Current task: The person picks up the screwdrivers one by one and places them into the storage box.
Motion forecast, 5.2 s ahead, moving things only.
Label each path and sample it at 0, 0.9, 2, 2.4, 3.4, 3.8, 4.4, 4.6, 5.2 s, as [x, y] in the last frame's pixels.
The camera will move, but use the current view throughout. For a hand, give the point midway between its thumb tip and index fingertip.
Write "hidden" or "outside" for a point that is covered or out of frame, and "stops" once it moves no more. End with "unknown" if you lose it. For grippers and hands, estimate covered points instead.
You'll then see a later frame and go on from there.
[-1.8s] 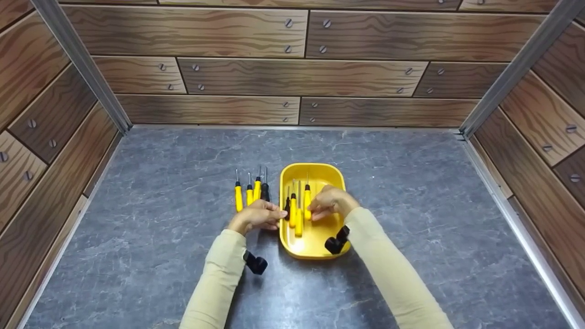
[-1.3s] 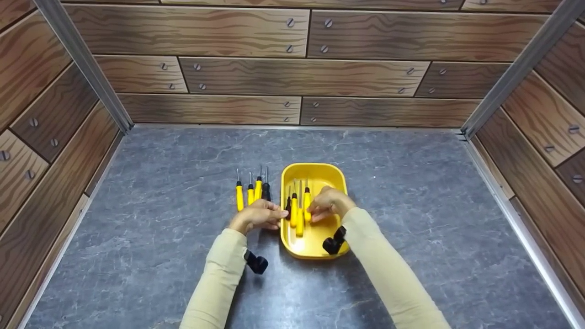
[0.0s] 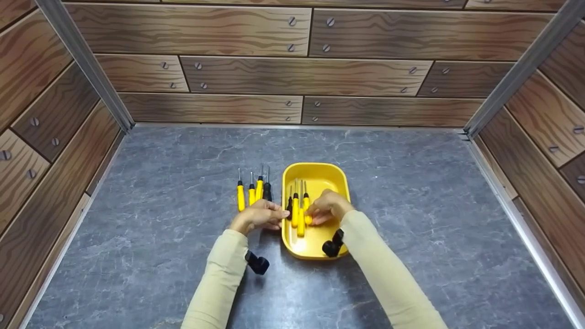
left hand: [296, 218] [297, 219] [296, 218] [297, 218] [293, 217] [283, 216] [266, 213] [262, 211] [246, 209]
right hand: [316, 217] [317, 216] [328, 202] [339, 202] [355, 211] stops

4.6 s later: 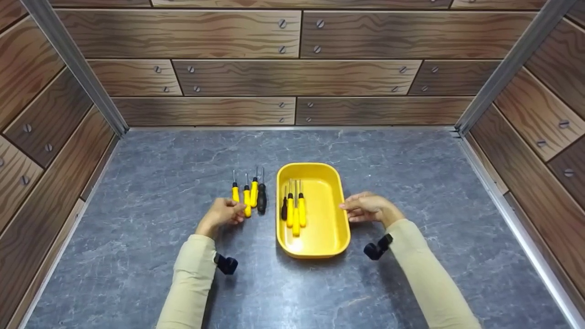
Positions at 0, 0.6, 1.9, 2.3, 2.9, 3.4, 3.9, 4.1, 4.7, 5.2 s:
yellow screwdriver with black collar: [235, 193] [235, 193] [236, 193] [235, 193] [234, 193] [233, 192] [236, 189] [240, 187] [250, 183] [260, 183]
left hand: [257, 211] [242, 211] [248, 208] [247, 206] [244, 206] [242, 206] [246, 203] [250, 202] [260, 199] [269, 199]

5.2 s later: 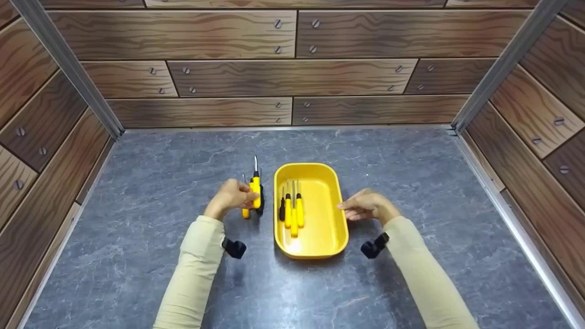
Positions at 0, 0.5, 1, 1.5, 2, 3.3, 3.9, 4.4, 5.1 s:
yellow screwdriver with black collar: [257, 184] [261, 183] [268, 181] [275, 179] [286, 181] [301, 188] [308, 191] [311, 193] [320, 199]
left hand: [267, 200] [272, 198] [279, 196] [286, 195] [295, 198] [310, 204] [317, 206] [320, 208] [328, 215]

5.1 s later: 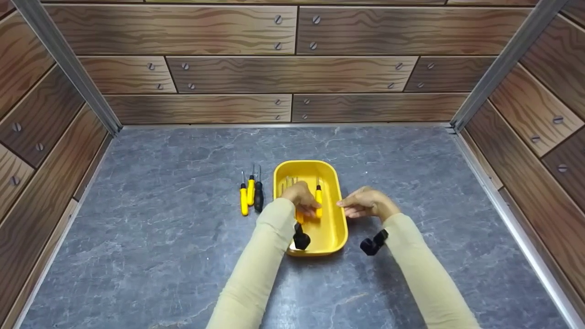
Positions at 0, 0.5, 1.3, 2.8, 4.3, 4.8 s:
left hand: [327, 212] [331, 212] [334, 218] [329, 206] [310, 194] [297, 192]

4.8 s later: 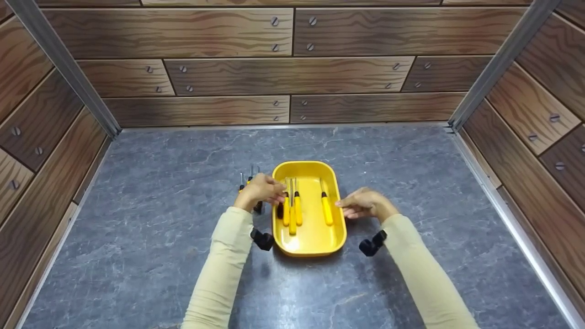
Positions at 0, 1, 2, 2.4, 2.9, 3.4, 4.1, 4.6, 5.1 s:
left hand: [295, 193] [274, 196] [253, 205] [254, 209] [254, 210] [255, 212] [252, 211] stops

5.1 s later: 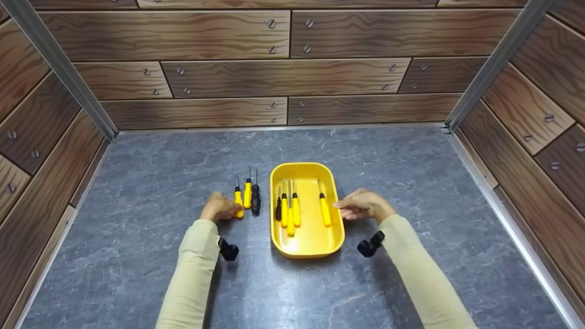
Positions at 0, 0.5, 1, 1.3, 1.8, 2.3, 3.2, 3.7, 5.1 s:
yellow screwdriver with black collar: [238, 196] [237, 196] [237, 193] [238, 192] [242, 191] [246, 191] [253, 188] [256, 187] [274, 184]
left hand: [249, 210] [250, 211] [249, 209] [250, 208] [255, 207] [257, 206] [263, 203] [267, 204] [283, 202]

